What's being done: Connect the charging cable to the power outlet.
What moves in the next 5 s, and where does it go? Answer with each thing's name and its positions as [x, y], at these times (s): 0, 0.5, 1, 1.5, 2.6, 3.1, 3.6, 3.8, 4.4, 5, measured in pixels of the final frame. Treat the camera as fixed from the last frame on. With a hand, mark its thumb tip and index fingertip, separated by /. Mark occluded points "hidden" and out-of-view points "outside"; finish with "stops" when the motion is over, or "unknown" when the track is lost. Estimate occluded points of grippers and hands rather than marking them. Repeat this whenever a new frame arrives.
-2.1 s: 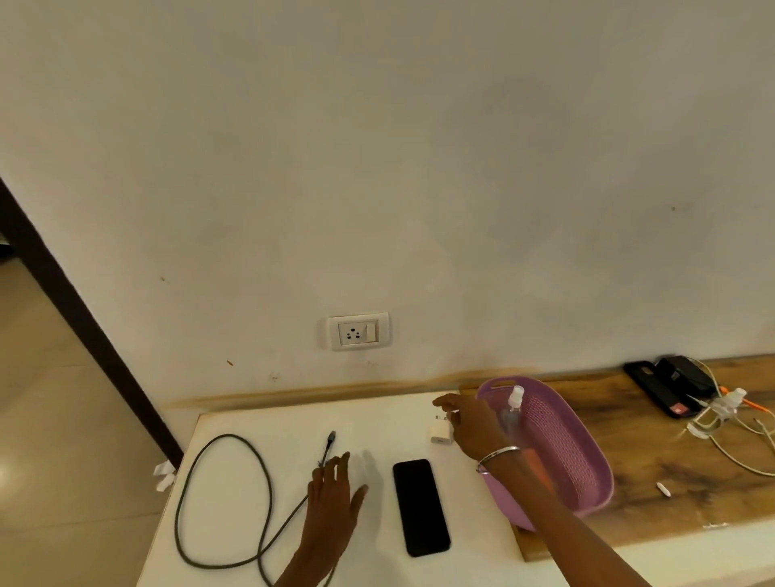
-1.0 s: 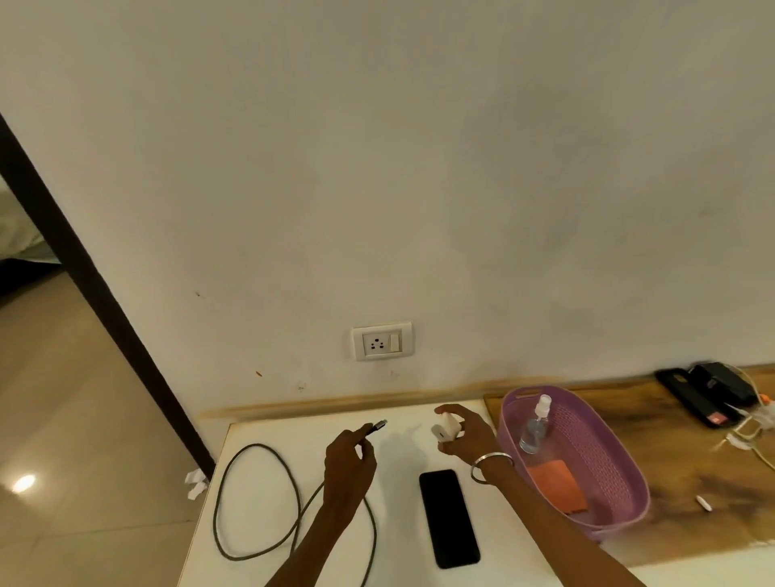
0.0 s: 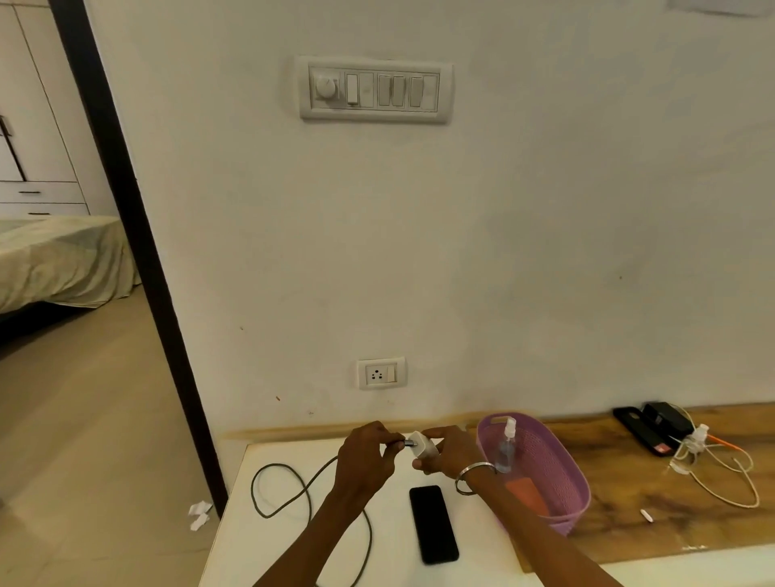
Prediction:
white charger adapter: [420, 444] [420, 445] [418, 451] [418, 454] [424, 457] [407, 430] [376, 384] stops
black charging cable: [306, 490] [309, 490] [307, 490] [309, 493] [311, 514] [318, 485] [360, 472] [362, 476] stops
left hand: [401, 438]/[404, 435] [395, 439]/[398, 437] [393, 443]/[396, 443] [392, 447]/[396, 445] [412, 449]/[401, 451] [401, 433]/[398, 443] [377, 392]/[377, 398] [380, 392]/[379, 398] [378, 389]/[379, 395] [379, 384]/[374, 393]
right hand: [413, 466]/[420, 435] [411, 466]/[419, 434] [408, 471]/[415, 443] [408, 473]/[417, 445] [416, 481]/[412, 454] [435, 478]/[440, 436] [443, 506]/[450, 485] [442, 499]/[451, 480] [439, 480]/[442, 466] [436, 486]/[451, 467]

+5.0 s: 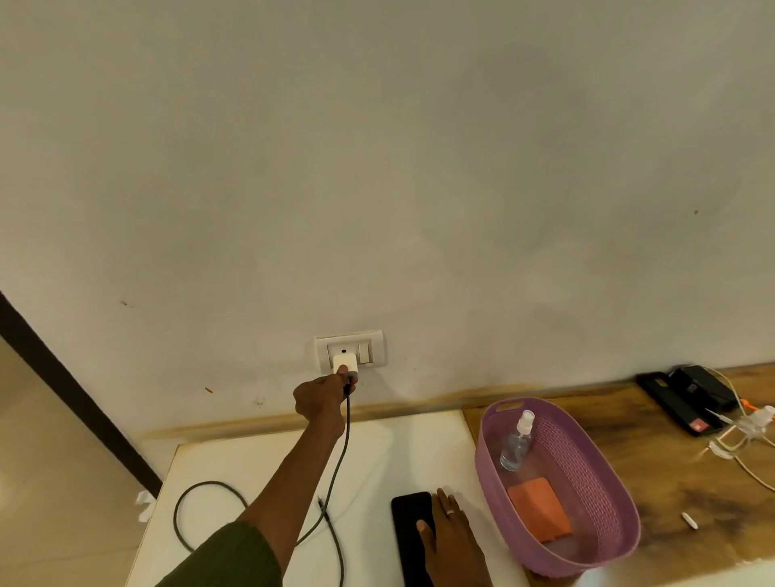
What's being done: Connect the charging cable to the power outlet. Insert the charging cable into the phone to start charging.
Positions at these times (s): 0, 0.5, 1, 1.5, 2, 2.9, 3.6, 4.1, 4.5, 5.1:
black charging cable: [325, 512] [249, 584] [254, 577] [263, 583] [256, 586] outside outside outside outside outside
black smartphone: [412, 540] [412, 540] [412, 540] [411, 535] [419, 539] [445, 505] [438, 510] [437, 507] [442, 525] [441, 524]
left hand: [346, 370]/[340, 381] [338, 462]/[341, 477] outside/[354, 577] [357, 542]/[372, 561] [348, 553]/[367, 519] outside/[392, 569] outside [411, 586]/outside outside outside/[385, 576]
right hand: [426, 506]/[445, 475] [431, 519]/[442, 490] [421, 568]/[457, 522] [395, 581]/[449, 519] [392, 572]/[437, 523] [464, 494]/[436, 496] [470, 516]/[429, 517] [465, 512]/[430, 506] [463, 522]/[431, 519] [475, 517]/[426, 518]

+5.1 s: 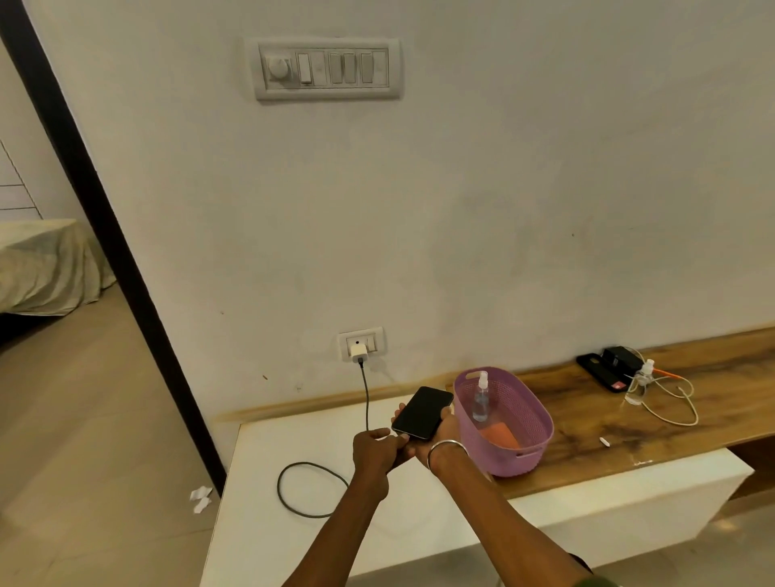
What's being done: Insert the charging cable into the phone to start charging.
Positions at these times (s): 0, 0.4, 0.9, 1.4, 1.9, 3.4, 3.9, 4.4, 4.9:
black charging cable: [323, 517] [332, 514] [352, 500] stops
black smartphone: [421, 413] [419, 416] [423, 409] [414, 444] [412, 456] stops
left hand: [404, 442]/[391, 435] [406, 448]/[384, 436] [399, 448]/[400, 448] [350, 534]/[357, 502] [356, 528]/[351, 491] [351, 405]/[343, 388] [347, 370]/[338, 357] [351, 379]/[343, 367] [349, 430]/[341, 417]
right hand: [439, 403]/[412, 408] [435, 408]/[406, 414] [426, 395]/[415, 407] [401, 447]/[415, 444] [398, 470]/[424, 449] [400, 389]/[388, 358] [383, 377]/[373, 347] [405, 380]/[390, 355] [441, 436]/[434, 411]

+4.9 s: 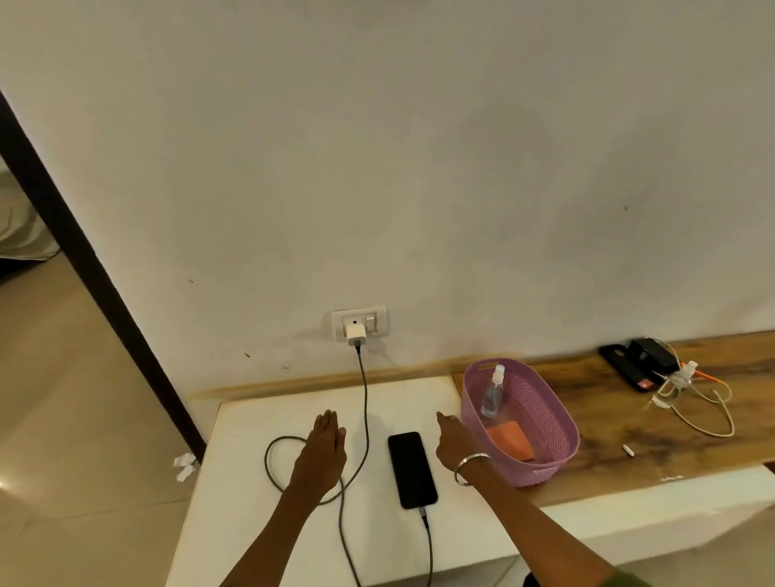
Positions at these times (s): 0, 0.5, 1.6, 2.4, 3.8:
black charging cable: [343, 489] [343, 489] [343, 489] [340, 506] [349, 484]
left hand: [339, 429]/[332, 411] [355, 449]/[346, 429] [380, 408]/[368, 394] [342, 497]/[301, 486] [339, 468]/[342, 449]
right hand: [447, 440]/[440, 408] [436, 507]/[442, 493] [427, 530]/[442, 488] [423, 504]/[430, 469] [406, 469]/[420, 438]

